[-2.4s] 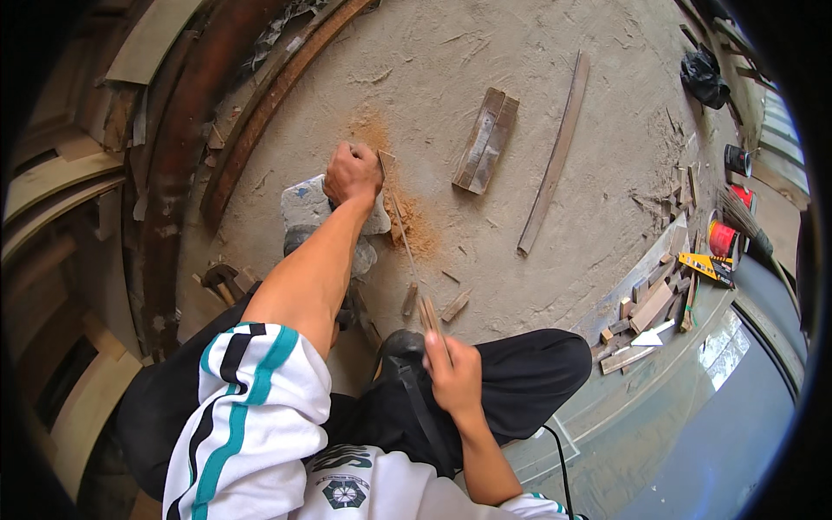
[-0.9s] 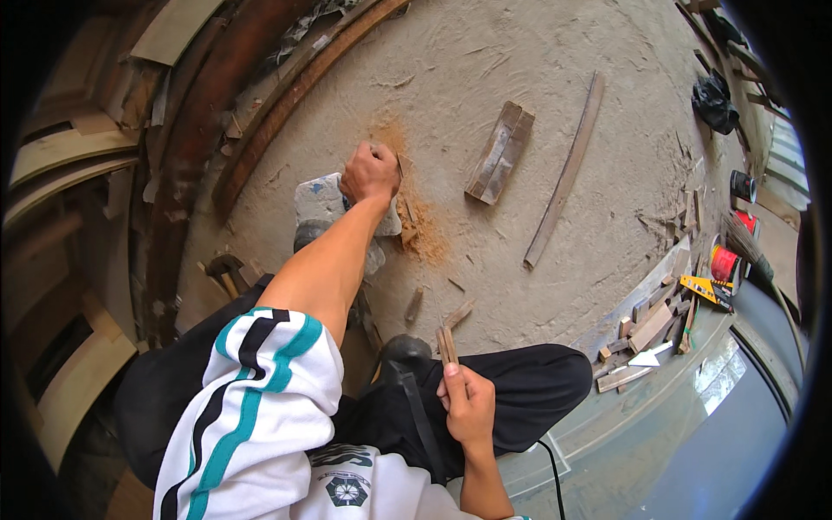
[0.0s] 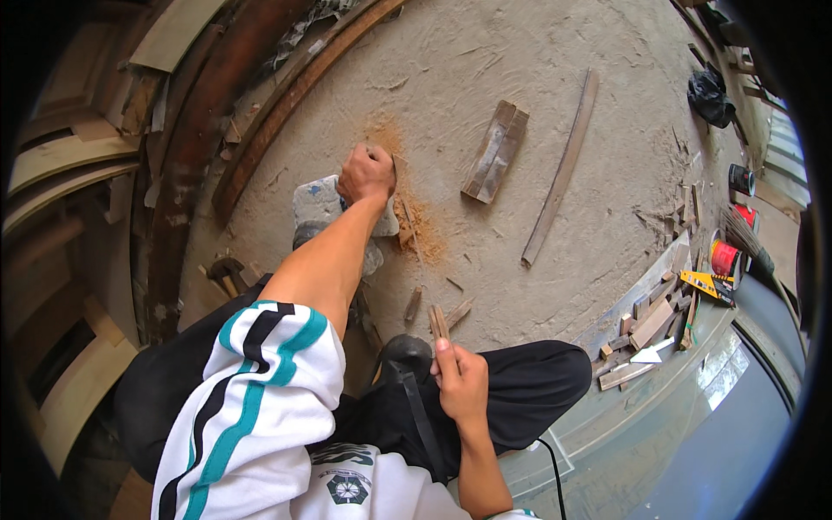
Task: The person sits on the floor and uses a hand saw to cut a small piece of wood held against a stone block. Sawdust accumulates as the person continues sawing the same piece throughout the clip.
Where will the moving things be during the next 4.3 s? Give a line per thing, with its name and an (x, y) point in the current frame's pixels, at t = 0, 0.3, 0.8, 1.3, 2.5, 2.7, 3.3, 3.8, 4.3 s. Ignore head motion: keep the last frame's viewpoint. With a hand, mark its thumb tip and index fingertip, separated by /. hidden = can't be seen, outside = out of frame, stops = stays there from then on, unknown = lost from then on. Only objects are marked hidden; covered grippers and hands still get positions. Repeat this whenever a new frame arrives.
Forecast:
hand saw with wooden handle: (426, 279) (415, 255) (428, 293) (415, 245) (413, 238) (412, 251) (408, 210) (403, 190) (410, 240)
right hand: (439, 332)/(433, 362) (430, 315)/(427, 347) (438, 342)/(434, 371) (431, 297)/(428, 331) (428, 295)/(425, 326) (429, 328)/(426, 356) (427, 278)/(424, 312) (420, 260)/(415, 291) (426, 297)/(422, 324)

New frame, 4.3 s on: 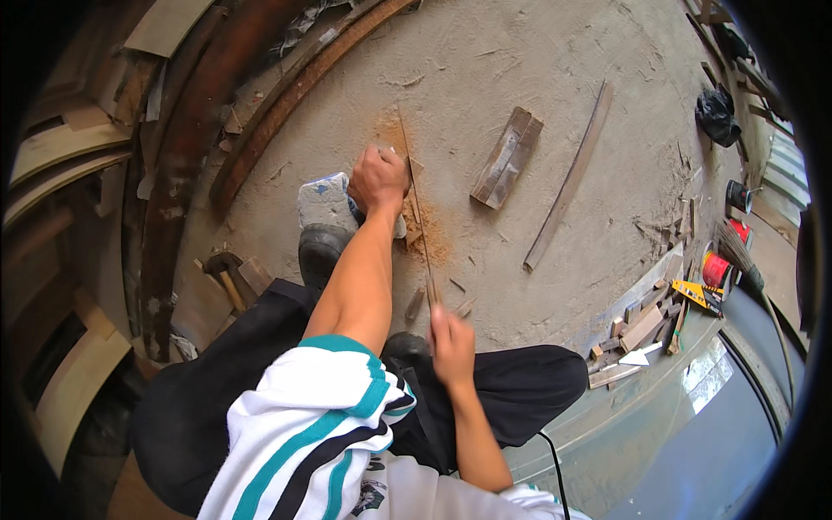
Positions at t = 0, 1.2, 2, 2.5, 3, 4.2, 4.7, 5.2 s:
hand saw with wooden handle: (424, 244) (420, 231) (428, 253) (437, 307) (434, 278) (432, 291) (426, 223) (425, 203)
right hand: (438, 304)/(431, 328) (439, 300)/(431, 328) (440, 309)/(432, 336) (440, 353)/(432, 372) (442, 327)/(434, 353) (435, 340)/(428, 361) (431, 291)/(426, 315) (435, 264)/(428, 294)

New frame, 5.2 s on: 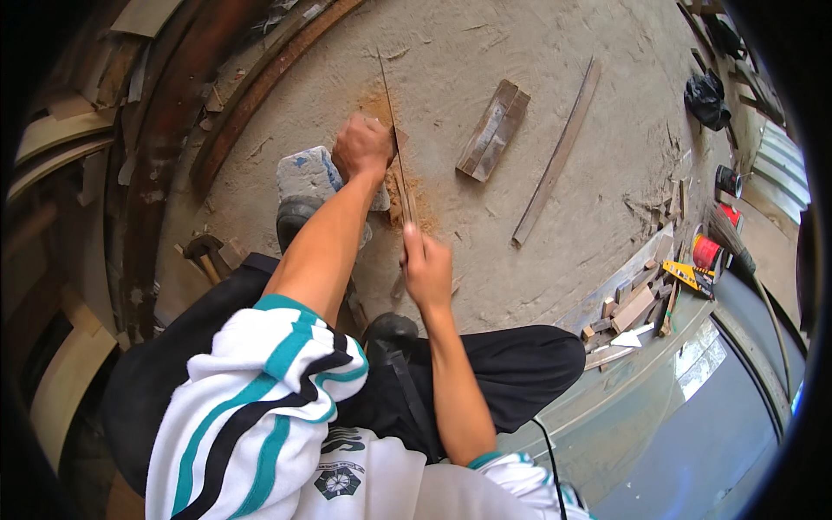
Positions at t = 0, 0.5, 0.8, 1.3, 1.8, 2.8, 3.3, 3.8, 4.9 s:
hand saw with wooden handle: (400, 173) (406, 257) (403, 166) (403, 225) (415, 267) (401, 165) (403, 227) (417, 277) (394, 216)
right hand: (414, 235)/(408, 269) (419, 303)/(413, 332) (413, 242)/(408, 270) (415, 282)/(409, 306) (417, 305)/(412, 328) (414, 230)/(408, 267) (412, 279)/(407, 306) (421, 327)/(416, 356) (409, 279)/(404, 307)

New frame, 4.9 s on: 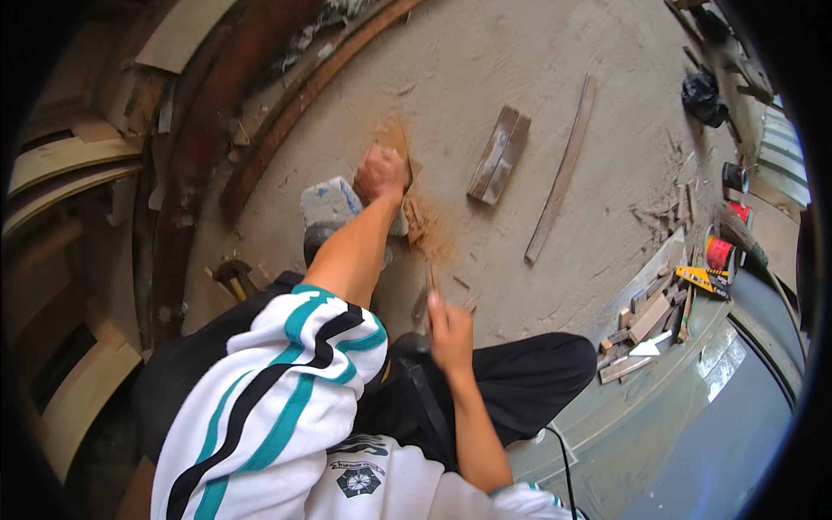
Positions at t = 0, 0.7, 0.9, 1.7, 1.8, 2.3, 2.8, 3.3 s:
hand saw with wooden handle: (424, 240) (427, 200) (436, 276) (436, 275) (439, 255) (424, 199) (431, 256) (441, 292)
right hand: (436, 298)/(432, 324) (438, 261)/(433, 286) (442, 317)/(438, 343) (442, 318)/(434, 344) (442, 308)/(437, 332) (435, 265)/(429, 294) (442, 306)/(436, 333) (441, 335)/(435, 351)

